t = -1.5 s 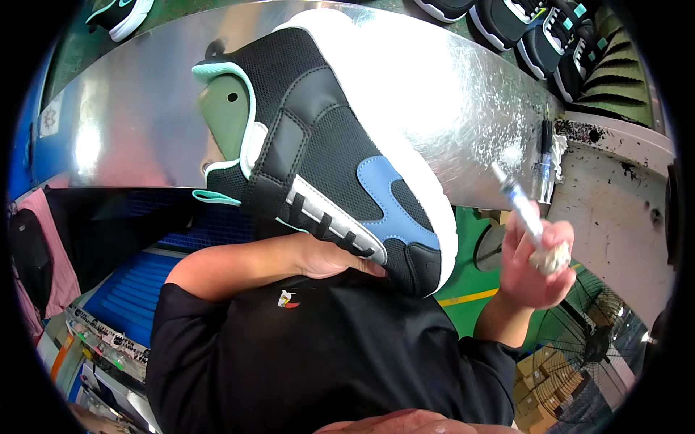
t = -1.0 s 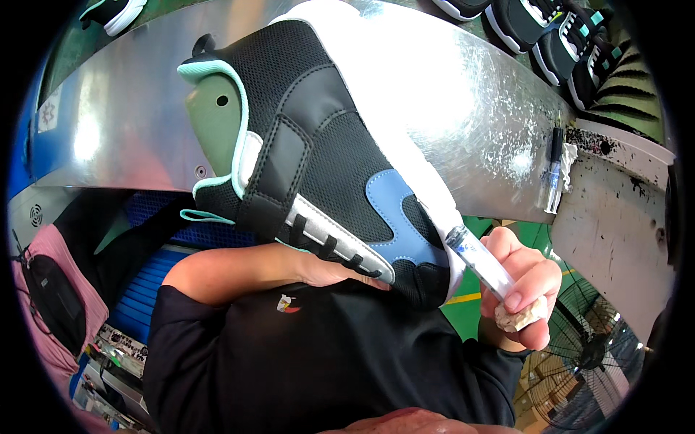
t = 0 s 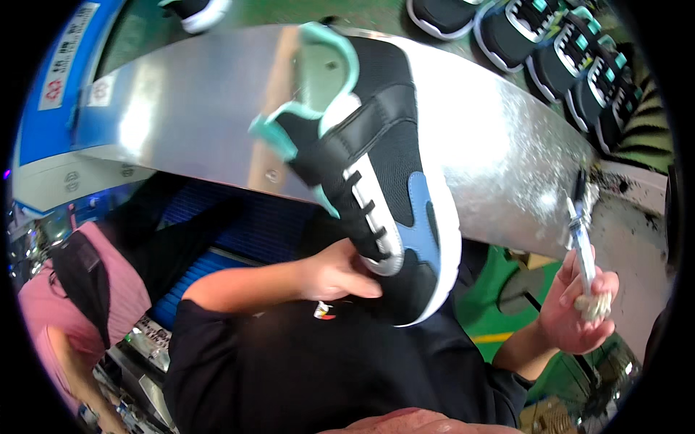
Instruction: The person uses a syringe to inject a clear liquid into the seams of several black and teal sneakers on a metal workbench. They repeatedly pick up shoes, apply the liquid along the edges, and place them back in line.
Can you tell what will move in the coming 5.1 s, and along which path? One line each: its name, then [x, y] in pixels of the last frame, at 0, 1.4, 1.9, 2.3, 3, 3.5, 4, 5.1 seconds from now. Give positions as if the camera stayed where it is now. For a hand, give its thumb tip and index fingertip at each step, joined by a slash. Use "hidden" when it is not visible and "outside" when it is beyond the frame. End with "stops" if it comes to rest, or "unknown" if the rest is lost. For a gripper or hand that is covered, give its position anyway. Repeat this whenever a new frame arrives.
black and teal sneaker: [375, 174] outside stops
clear syringe with padded grips: [584, 258] [499, 244] [477, 230] [512, 193] [531, 191] [525, 197] [528, 200] [644, 338]
syringe needle tip: [571, 206] [553, 224] hidden hidden hidden hidden hidden hidden
left hand: [377, 297]/[402, 261] [507, 188]/[513, 198] [498, 193]/[488, 199] [463, 101]/[461, 92] unknown
right hand: [611, 332]/[597, 285] [477, 298]/[481, 281] [448, 278]/[455, 261] [501, 211]/[507, 198] [528, 213]/[548, 182] [516, 217]/[532, 189] [528, 216]/[532, 193] unknown

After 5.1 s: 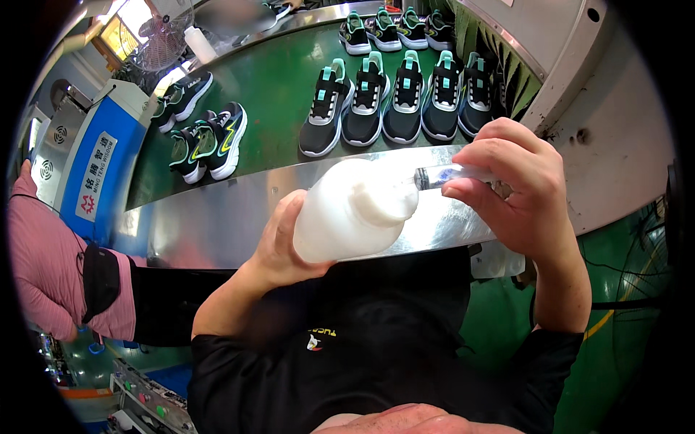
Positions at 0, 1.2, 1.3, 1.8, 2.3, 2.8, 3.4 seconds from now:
clear syringe with padded grips: [447, 176] [406, 239] [406, 240] [402, 254] [403, 259] [401, 263] [396, 268]
white plastic bottle: [350, 212] [322, 217] [322, 217] [323, 209] [332, 206] [337, 204] [340, 195]
left hand: [329, 253]/[303, 193] [320, 239]/[360, 211] [321, 239]/[361, 210] [313, 230]/[373, 215] [339, 213]/[386, 225] [348, 213]/[394, 228] [361, 213]/[404, 229]
right hand: [451, 193]/[469, 163] [423, 255]/[431, 238] [422, 257]/[431, 241] [416, 271]/[423, 266] [419, 269]/[425, 271] [413, 274]/[421, 275] [408, 281]/[402, 267]

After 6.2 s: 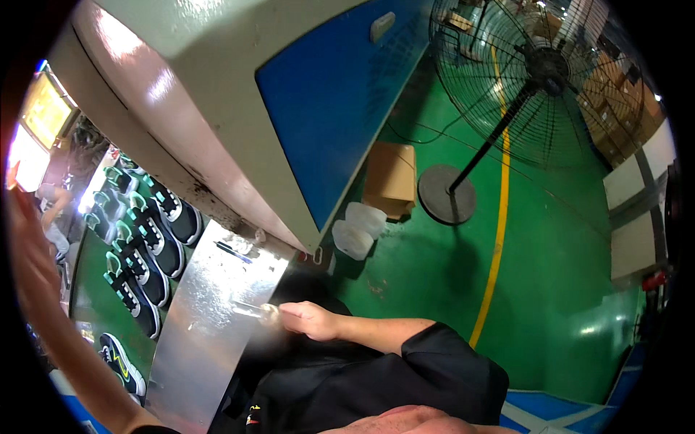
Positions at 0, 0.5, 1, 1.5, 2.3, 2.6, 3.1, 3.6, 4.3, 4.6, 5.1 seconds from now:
clear syringe with padded grips: [258, 311] [177, 379] [185, 398] [221, 374] [230, 383] [235, 390] [239, 404] [190, 343] [177, 396] [176, 399] [186, 401]
syringe needle tip: hidden hidden hidden hidden hidden hidden hidden hidden [182, 342] [183, 362] [183, 386]
crumpled white tissue: [244, 242] [244, 242] [218, 238] [217, 347] [224, 362] [236, 370] [222, 375] [203, 319] [208, 265] stops
right hand: [268, 330]/[265, 337] [224, 338]/[223, 334] [222, 250]/[223, 247] [216, 362]/[206, 364] [217, 372]/[209, 366] [225, 372]/[218, 372] [221, 382]/[214, 386] [187, 311]/[175, 286] [185, 338]/[179, 336] [181, 353]/[177, 352] [188, 381]/[180, 379]

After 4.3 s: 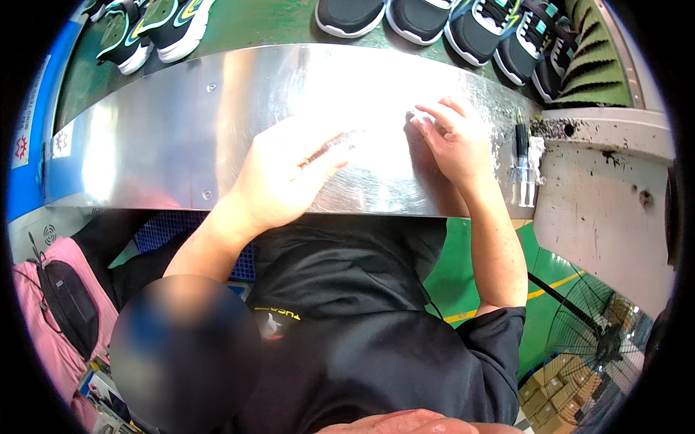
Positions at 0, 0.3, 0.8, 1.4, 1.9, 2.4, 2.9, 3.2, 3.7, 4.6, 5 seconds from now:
clear syringe with padded grips: [335, 149] [339, 157] [377, 194] [402, 199] [351, 106] [337, 88] [340, 53] [435, 18] [555, 54] [493, 163] [484, 216]
syringe needle tip: [413, 116] [398, 134] [423, 188] [432, 199] [400, 61] outside outside outside hidden [510, 97] [495, 160]
black and teal sneaker: [182, 24] [182, 24] [182, 24] [182, 24] [182, 24] [182, 24] [182, 24] [182, 24] outside [249, 102] [229, 113]
left hand: [340, 156]/[340, 131] [343, 166]/[346, 139] [371, 200]/[385, 172] [394, 206]/[401, 184] [368, 110]/[379, 111] outside/[392, 3] outside [186, 40]/[169, 26] [203, 12]/outside [224, 194]/[190, 129] [186, 33]/[204, 44]
right hand: [426, 123]/[425, 111] [417, 131]/[420, 124] [430, 191]/[440, 182] [451, 198]/[457, 195] [448, 171]/[475, 105] [330, 216]/[353, 65] [317, 174]/[302, 70] [340, 132]/[385, 41] [463, 96]/[505, 71] [436, 254]/[500, 161] [449, 282]/[486, 205]

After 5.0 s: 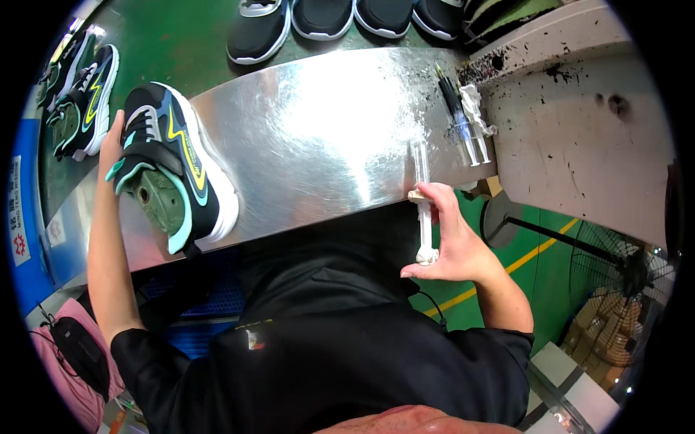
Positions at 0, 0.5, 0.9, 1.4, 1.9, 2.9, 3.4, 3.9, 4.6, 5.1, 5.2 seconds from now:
clear syringe with padded grips: [422, 195] [430, 200] [447, 202] [251, 180] [142, 194] [241, 171] [277, 165] [296, 176] [302, 193] [322, 221] [330, 234]
syringe needle tip: [417, 132] [420, 148] [396, 142] [190, 109] [139, 130] [187, 125] [207, 126] [224, 137] [236, 152] [262, 183] [272, 195]
black and teal sneaker: [177, 168] [180, 164] [194, 142] [143, 189] [127, 211] [149, 186] [146, 178] [149, 167] [171, 166] [188, 169] [191, 173]
left hand: [119, 114]/[138, 116] [113, 94]/[131, 83] [128, 92]/[163, 64] [134, 180]/[136, 94] [125, 223]/[132, 114] [134, 179]/[135, 102] [115, 167]/[138, 104] [102, 161]/[131, 103] [103, 142]/[132, 103] [112, 129]/[128, 109] [115, 123]/[128, 109]
right hand: [406, 274]/[420, 184] [421, 283]/[427, 197] [514, 318]/[461, 169] unknown

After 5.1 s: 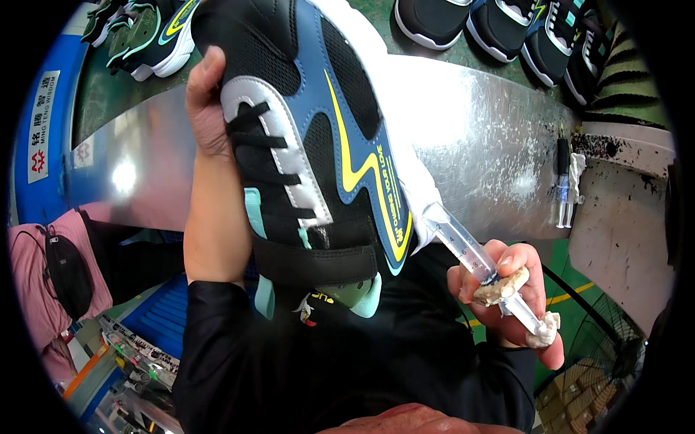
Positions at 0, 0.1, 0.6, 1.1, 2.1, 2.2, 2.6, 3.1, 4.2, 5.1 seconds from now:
clear syringe with padded grips: [480, 267] [479, 278] [475, 285] [474, 285] [430, 255] [429, 256] [428, 256] [421, 272] [442, 343] [507, 374]
syringe needle tip: [416, 200] [420, 215] [424, 228] [426, 232] [402, 190] [401, 190] [400, 190] [389, 198] [393, 289] [510, 299]
black and teal sneaker: [313, 146] [313, 151] [320, 155] [313, 163] [270, 195] [272, 196] [296, 198] [299, 200] [313, 210] [396, 206]
left hand: [198, 58]/[228, 39] [204, 52]/[230, 39] [218, 38]/[242, 47] [219, 39]/[242, 45] [198, 253]/[202, 215] [205, 261]/[208, 221] [263, 307]/[279, 251] [289, 317]/[317, 268] [305, 319]/[333, 294] [436, 271]/[465, 245]
right hand: [554, 378]/[508, 263] [550, 380]/[506, 275] [545, 370]/[501, 281] [537, 362]/[498, 281] [462, 363]/[441, 257] [462, 364]/[439, 259] [454, 370]/[442, 256] [447, 389]/[430, 276] outside/[455, 346] outside/[512, 382]

